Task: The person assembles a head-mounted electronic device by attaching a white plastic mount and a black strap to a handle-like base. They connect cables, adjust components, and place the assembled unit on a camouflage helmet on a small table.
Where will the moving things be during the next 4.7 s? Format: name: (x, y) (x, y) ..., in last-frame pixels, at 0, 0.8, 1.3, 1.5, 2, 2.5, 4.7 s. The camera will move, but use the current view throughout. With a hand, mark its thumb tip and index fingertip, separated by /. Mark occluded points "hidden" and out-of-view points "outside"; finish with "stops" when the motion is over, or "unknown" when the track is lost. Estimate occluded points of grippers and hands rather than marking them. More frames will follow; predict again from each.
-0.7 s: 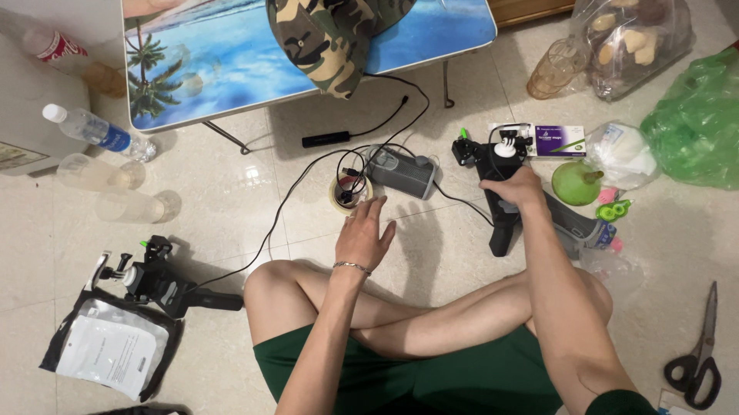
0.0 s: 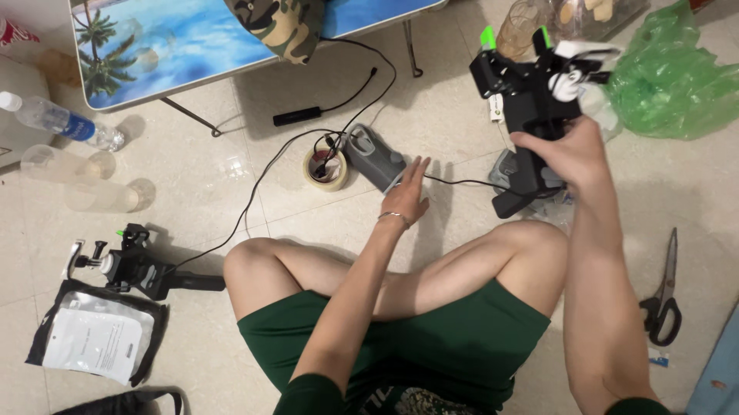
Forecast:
black handheld gripper device with white mount: (538, 121) (673, 119) (661, 100) (652, 89) outside outside hidden
black device cable: (456, 182) (458, 138) (459, 85) (451, 45) (411, 94) (408, 147) (404, 164)
gray power bank: (374, 158) (377, 189) stops
left hand: (425, 203)/(426, 158) (437, 142)/(436, 137) (435, 71)/(436, 52) (416, 40)/(409, 21) (400, 129)/(394, 138) outside (196, 110)/(162, 76)
right hand: (517, 140)/(530, 125) (652, 127)/(666, 104) (639, 109)/(645, 87) (632, 96)/(644, 66) (555, 24)/outside outside outside

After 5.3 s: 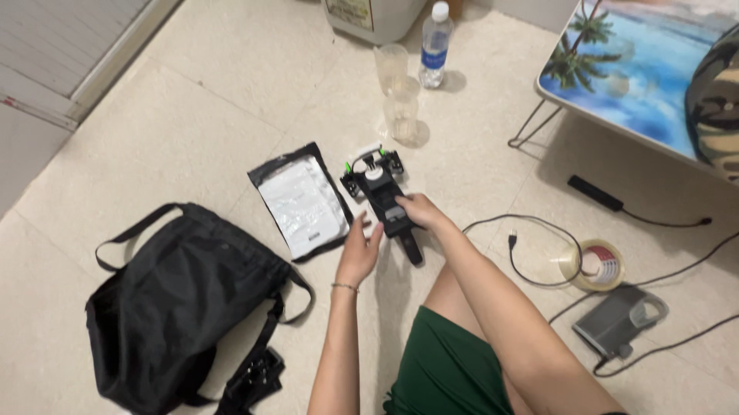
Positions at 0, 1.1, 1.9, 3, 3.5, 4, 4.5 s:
black handheld gripper device with white mount: (386, 198) (467, 161) outside outside outside stops
left hand: (382, 224)/(365, 211) (416, 199)/(422, 186) (611, 56)/(609, 1) (613, 62)/(620, 2) (651, 74)/(659, 10) outside outside
right hand: (396, 197)/(396, 201) (501, 172)/(484, 161) outside outside outside outside outside

